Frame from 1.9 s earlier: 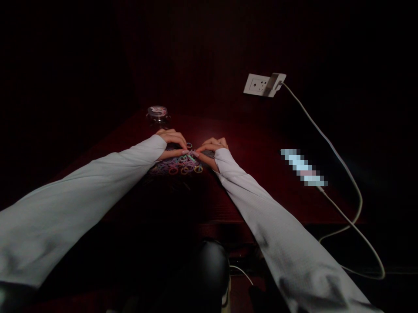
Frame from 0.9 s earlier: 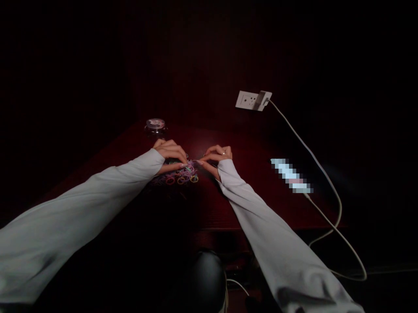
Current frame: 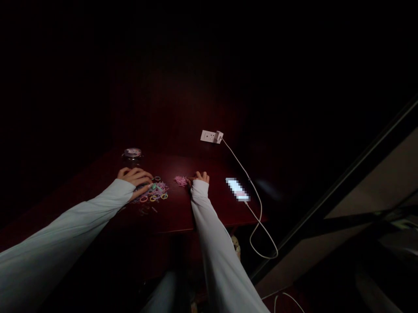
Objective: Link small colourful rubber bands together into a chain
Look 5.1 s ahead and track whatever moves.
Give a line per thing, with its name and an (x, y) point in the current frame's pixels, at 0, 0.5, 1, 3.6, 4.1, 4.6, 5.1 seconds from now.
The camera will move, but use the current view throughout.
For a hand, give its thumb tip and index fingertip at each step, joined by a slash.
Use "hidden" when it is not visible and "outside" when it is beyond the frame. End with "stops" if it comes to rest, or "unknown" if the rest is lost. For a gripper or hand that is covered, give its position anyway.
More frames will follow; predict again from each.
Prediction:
right hand: (187, 178)/(187, 179) (182, 182)/(179, 175) unknown

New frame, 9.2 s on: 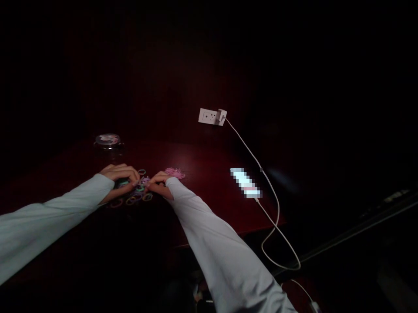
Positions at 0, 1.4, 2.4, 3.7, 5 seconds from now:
small linked rubber bands: (144, 183) (151, 172) (152, 168) (157, 165) (149, 178)
left hand: (137, 179)/(134, 187) (145, 169)/(145, 174) (147, 167)/(149, 174) (144, 164)/(142, 173) (121, 181)/(133, 174)
right hand: (138, 184)/(143, 189) (151, 167)/(156, 179) (148, 165)/(153, 177) (165, 158)/(167, 172) (150, 180)/(148, 176)

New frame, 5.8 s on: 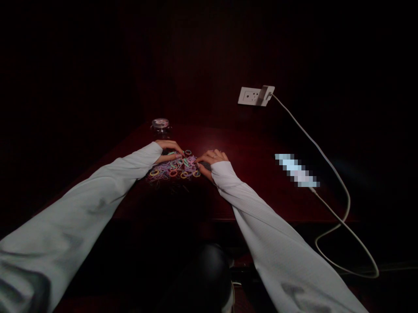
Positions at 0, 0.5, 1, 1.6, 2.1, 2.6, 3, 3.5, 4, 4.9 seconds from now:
left hand: (183, 156)/(184, 157) (182, 149)/(182, 151) (177, 150)/(175, 152) (186, 168)/(187, 157) (185, 175)/(189, 162) (186, 168)/(189, 162) (186, 165)/(190, 160) (191, 163)/(193, 160) (194, 164)/(192, 163) (193, 160)/(192, 162)

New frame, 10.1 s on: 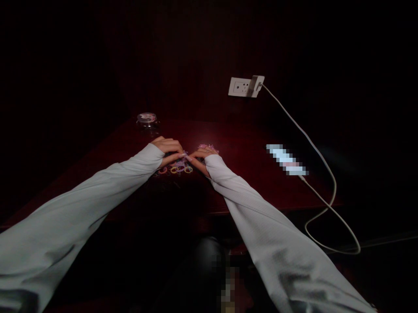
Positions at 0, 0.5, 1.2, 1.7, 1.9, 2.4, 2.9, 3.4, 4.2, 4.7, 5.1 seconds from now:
left hand: (184, 155)/(182, 158) (184, 154)/(182, 157) (184, 156)/(182, 158) (184, 156)/(181, 159) (184, 156)/(182, 159) (184, 157)/(182, 159) (185, 156)/(181, 159) (183, 154)/(180, 156) (176, 142)/(174, 147) (176, 142)/(174, 148) (179, 145)/(176, 152)
right hand: (184, 158)/(184, 159) (184, 158)/(184, 160) (184, 158)/(184, 159) (184, 159)/(184, 160) (184, 159)/(184, 160) (184, 159)/(185, 161) (184, 158)/(185, 161) (188, 157)/(186, 159) (195, 150)/(194, 155) (194, 149)/(193, 157) (191, 152)/(191, 158)

